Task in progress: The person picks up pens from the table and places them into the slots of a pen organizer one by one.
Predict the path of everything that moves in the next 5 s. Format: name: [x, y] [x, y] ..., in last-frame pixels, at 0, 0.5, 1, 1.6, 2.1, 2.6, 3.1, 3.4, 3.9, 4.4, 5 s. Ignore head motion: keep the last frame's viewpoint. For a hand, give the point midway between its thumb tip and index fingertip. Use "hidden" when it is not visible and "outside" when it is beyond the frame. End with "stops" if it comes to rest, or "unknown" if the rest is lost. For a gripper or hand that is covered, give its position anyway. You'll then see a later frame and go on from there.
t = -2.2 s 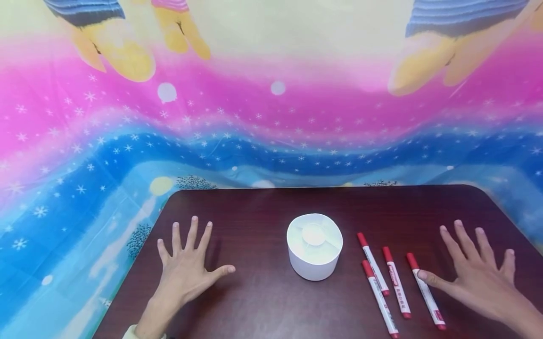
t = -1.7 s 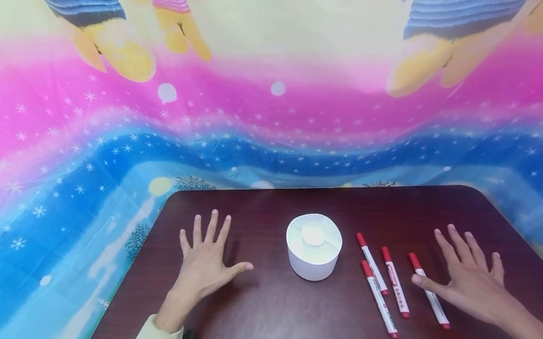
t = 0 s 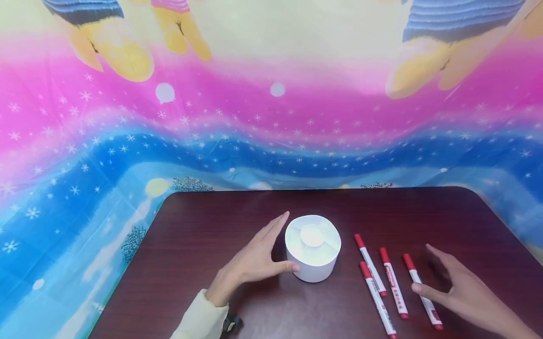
red-capped white marker: [423, 292] [423, 292] [423, 292] [418, 287] [406, 265] [383, 238] [362, 225] [357, 224] [351, 226] [346, 224] [342, 229]
right hand: [425, 263] [428, 267] [421, 272] [415, 269] [407, 251] [389, 227] [368, 214] [363, 212] [358, 213] [354, 213] [349, 216]

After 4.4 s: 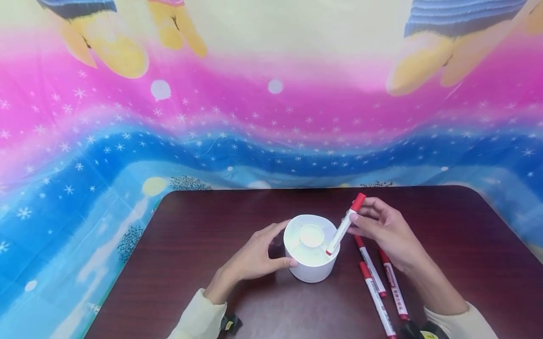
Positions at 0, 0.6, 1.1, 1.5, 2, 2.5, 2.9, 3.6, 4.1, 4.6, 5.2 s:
red-capped white marker: [345, 224] [341, 229] [337, 231] [330, 234] [320, 221] [301, 215] [291, 220] stops
right hand: [354, 213] [348, 216] [343, 220] [350, 216] [372, 222] [393, 238] [399, 247] [401, 247] [398, 251] [395, 259] [396, 261]

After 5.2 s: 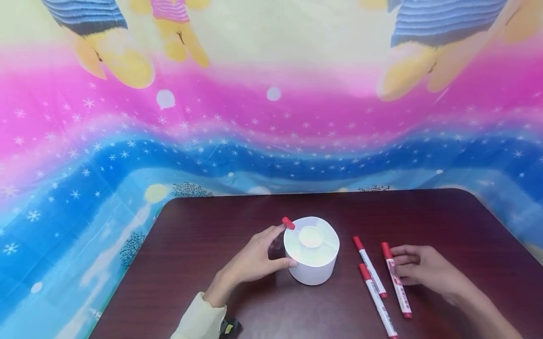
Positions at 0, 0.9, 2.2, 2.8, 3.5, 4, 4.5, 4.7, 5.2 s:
red-capped white marker: [289, 224] [289, 224] [289, 224] [289, 224] [289, 224] [289, 224] [289, 224] [289, 223] [291, 250]
red-capped white marker: [396, 280] [370, 232] [351, 216] [346, 216] [340, 215] [339, 216] [325, 224] [322, 222] [296, 218]
right hand: [395, 262] [374, 219] [357, 203] [351, 203] [344, 204] [344, 205] [343, 204] [345, 203] [354, 209]

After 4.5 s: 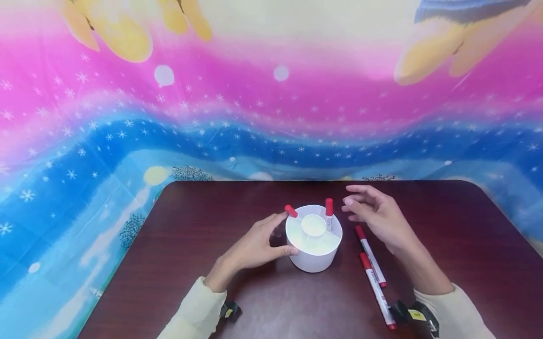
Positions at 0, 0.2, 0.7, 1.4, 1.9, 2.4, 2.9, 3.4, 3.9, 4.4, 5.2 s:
red-capped white marker: [292, 212] [292, 212] [293, 239] stops
red-capped white marker: [329, 215] [326, 213] [299, 208] stops
red-capped white marker: [371, 256] [371, 256] [371, 256] [371, 256] [371, 256] [371, 256] [371, 256] [371, 256] [373, 257] [379, 251] [376, 247]
right hand: [349, 195] [350, 194] [360, 200] [377, 218] [377, 227] [375, 232] [373, 237] [370, 241] [369, 244] [374, 236] [373, 231]

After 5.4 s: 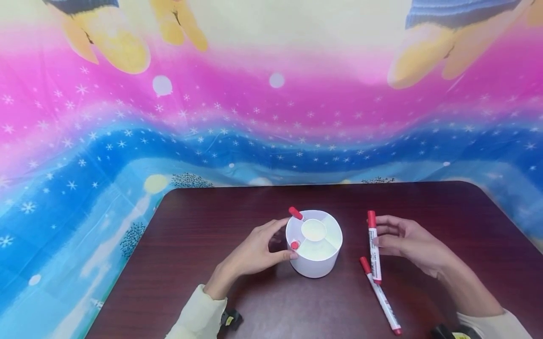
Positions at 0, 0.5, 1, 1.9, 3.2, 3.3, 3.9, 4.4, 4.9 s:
red-capped white marker: [295, 246] [295, 246] [295, 246] [295, 246] [295, 246] [295, 246] [322, 255] [327, 252] [327, 252]
red-capped white marker: [296, 214] [296, 214] [296, 214] [296, 214] [296, 214] [296, 214] [290, 235] [293, 242] [293, 242]
red-capped white marker: [374, 248] [368, 223] [354, 212] [345, 215] [329, 223] [329, 223] [306, 210] [299, 211] [299, 211]
right hand: [374, 233] [373, 212] [361, 199] [351, 203] [346, 206] [347, 206] [357, 204] [371, 221] [380, 246]

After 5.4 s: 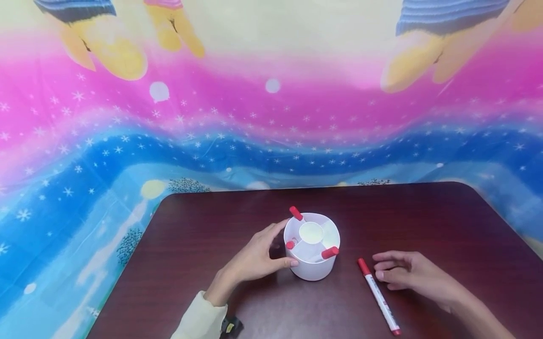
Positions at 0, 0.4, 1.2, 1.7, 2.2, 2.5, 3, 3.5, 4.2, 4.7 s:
red-capped white marker: [378, 297] [378, 297] [381, 295] [383, 277] [370, 239] [361, 222] [352, 215] [349, 216] [346, 218] [343, 219]
right hand: [381, 267] [377, 275] [376, 277] [380, 261] [372, 227] [364, 210] [358, 203] [355, 206] [352, 208] [347, 210]

